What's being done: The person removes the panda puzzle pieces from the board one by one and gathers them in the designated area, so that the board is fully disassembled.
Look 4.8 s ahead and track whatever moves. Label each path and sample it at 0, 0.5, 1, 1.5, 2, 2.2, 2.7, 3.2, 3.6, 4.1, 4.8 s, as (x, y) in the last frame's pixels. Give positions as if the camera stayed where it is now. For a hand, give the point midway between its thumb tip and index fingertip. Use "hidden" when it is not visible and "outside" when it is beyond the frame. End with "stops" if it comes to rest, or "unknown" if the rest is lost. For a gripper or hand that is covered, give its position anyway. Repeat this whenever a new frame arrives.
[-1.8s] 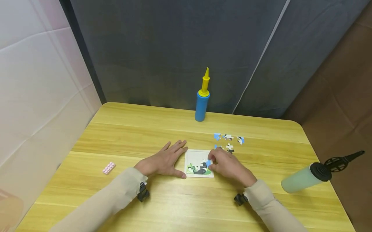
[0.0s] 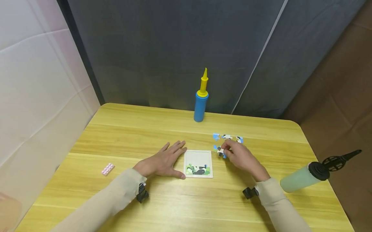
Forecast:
blue, black and white panda puzzle piece: (221, 153) (239, 151) stops
right hand: (215, 150) (232, 148) (233, 147) (232, 148) (233, 146) (229, 141) (200, 153) (184, 165) (182, 168) stops

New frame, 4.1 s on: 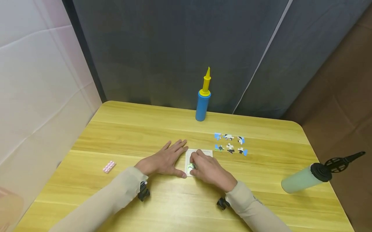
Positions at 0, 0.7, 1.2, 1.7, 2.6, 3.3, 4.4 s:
light green leafy corner puzzle piece: (191, 168) (191, 168) (192, 168) (217, 159) (220, 162) stops
right hand: (183, 168) (183, 166) (186, 163) (210, 154) (214, 155) (199, 164) (194, 170)

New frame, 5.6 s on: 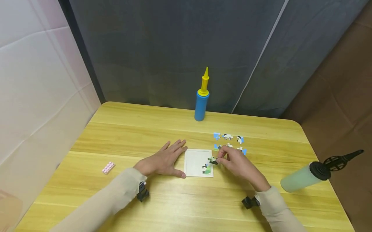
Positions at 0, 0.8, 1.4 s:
black and green panda body puzzle piece: (213, 161) (233, 162) (232, 163)
right hand: (210, 159) (229, 160) (228, 159)

